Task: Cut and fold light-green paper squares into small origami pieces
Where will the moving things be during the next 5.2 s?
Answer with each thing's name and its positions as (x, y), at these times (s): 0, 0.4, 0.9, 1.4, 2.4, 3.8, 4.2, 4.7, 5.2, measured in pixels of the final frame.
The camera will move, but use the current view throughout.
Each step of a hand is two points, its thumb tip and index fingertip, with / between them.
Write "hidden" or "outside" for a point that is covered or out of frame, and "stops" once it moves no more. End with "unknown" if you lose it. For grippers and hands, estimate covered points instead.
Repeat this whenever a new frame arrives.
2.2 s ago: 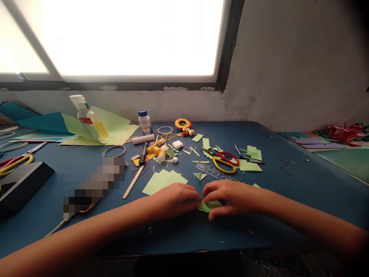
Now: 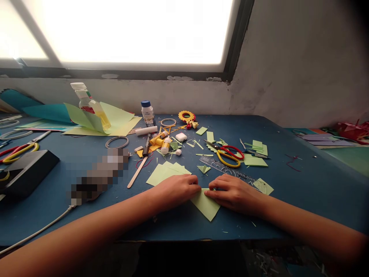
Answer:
light-green folded paper square: (206, 203) (206, 204) (206, 184) (204, 182) (201, 181) (203, 180) stops
left hand: (197, 192)/(197, 193) (194, 196)/(196, 195) (200, 196)/(191, 197) (200, 205)/(207, 201) (200, 209)/(209, 198) (202, 210)/(210, 199) (204, 212)/(207, 202) (202, 204)/(209, 200) (205, 196)/(208, 192)
right hand: (213, 197)/(205, 195) (215, 198)/(209, 199) (211, 207)/(204, 191) (215, 194)/(212, 195) (206, 186)/(207, 186) (213, 189)/(208, 190) (216, 199)/(211, 196) (219, 184)/(219, 187) (214, 190)/(209, 189)

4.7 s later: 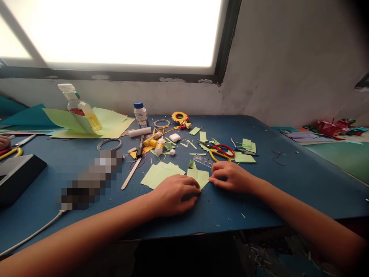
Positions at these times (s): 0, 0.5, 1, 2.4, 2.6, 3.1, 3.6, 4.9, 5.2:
left hand: (195, 200)/(202, 197) (198, 192)/(201, 189) (198, 188)/(199, 185) (198, 187)/(195, 185) (199, 186)/(195, 187) (199, 189)/(200, 191) stops
right hand: (211, 181)/(211, 184) (207, 187)/(202, 186) (201, 184)/(198, 182) (199, 185)/(199, 185) (199, 185)/(200, 185) (199, 183)/(199, 185) (199, 182)/(200, 184) (204, 186)/(200, 187) (205, 188)/(198, 187)

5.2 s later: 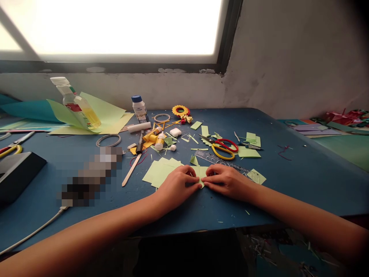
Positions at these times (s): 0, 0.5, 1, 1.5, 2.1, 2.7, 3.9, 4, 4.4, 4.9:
left hand: (201, 185)/(204, 185) (201, 184)/(204, 184) (202, 184)/(203, 185) (204, 189)/(200, 189) (203, 187)/(202, 184) (201, 186)/(203, 184) (203, 187)/(203, 186) (204, 187)/(202, 189) (202, 198)/(196, 198) (200, 196)/(198, 195)
right hand: (207, 184)/(200, 184) (207, 184)/(199, 183) (206, 184)/(199, 183) (210, 192)/(205, 189) (216, 180)/(213, 181) (210, 187)/(201, 184) (207, 182)/(201, 184) (207, 182)/(200, 183) (210, 190)/(202, 188) (216, 178)/(212, 180)

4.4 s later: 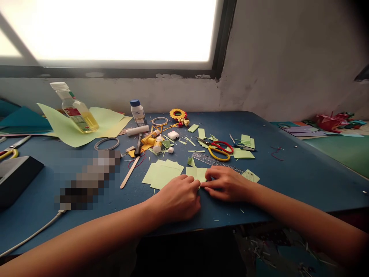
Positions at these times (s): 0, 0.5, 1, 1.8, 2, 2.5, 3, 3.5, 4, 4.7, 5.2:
light-green folded paper square: (197, 175) (198, 176) (197, 175) (196, 176) (196, 177) (196, 177) (198, 178) stops
left hand: (198, 198)/(193, 198) (197, 196)/(195, 195) (195, 200)/(198, 195) (187, 191)/(191, 189) (190, 194)/(192, 193) (192, 181)/(188, 176) (192, 174)/(195, 170) (194, 181)/(195, 180) (194, 182)/(192, 182) (191, 192)/(194, 187) (189, 177)/(193, 178)
right hand: (206, 190)/(199, 188) (211, 178)/(208, 180) (206, 194)/(200, 190) (204, 194)/(199, 195) (204, 194)/(201, 196) (205, 178)/(198, 176) (204, 175)/(196, 167) (208, 181)/(200, 178) (207, 181)/(200, 179) (206, 183)/(201, 182) (206, 178)/(204, 179)

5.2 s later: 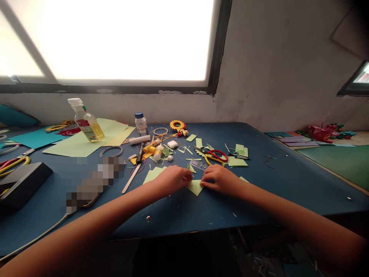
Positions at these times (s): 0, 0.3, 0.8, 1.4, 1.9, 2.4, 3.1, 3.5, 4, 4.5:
left hand: (187, 183)/(191, 184) (191, 187)/(194, 182) (189, 184)/(193, 188) (188, 191)/(189, 193) (187, 191)/(192, 191) (189, 190)/(195, 186) (188, 189)/(187, 191) (192, 188)/(191, 186) (191, 181)/(192, 183) (191, 182)/(189, 184)
right hand: (203, 184)/(201, 185) (201, 184)/(198, 181) (203, 184)/(199, 186) (205, 185)/(199, 187) (211, 185)/(204, 186) (209, 186)/(197, 184) (213, 187)/(205, 186) (201, 187)/(202, 184) (200, 180)/(198, 183) (198, 180)/(199, 182)

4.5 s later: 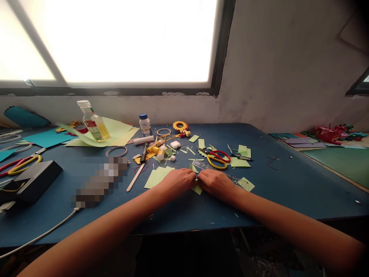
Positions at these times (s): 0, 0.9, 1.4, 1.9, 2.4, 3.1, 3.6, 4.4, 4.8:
light-green folded paper square: (198, 188) (199, 186) (200, 197) (199, 197) (199, 193) (192, 183) stops
left hand: (193, 181)/(191, 183) (195, 192)/(194, 184) (188, 205)/(197, 207) (192, 202)/(192, 194) (194, 196)/(192, 195) (187, 183)/(188, 183) (185, 186)/(189, 190) (202, 215)/(194, 188) (210, 219)/(197, 191)
right hand: (200, 179)/(201, 182) (201, 190)/(197, 181) (215, 198)/(204, 200) (205, 201)/(202, 194) (203, 199)/(202, 193) (200, 182)/(201, 185) (200, 187)/(200, 188) (205, 198)/(195, 186) (204, 207)/(193, 186)

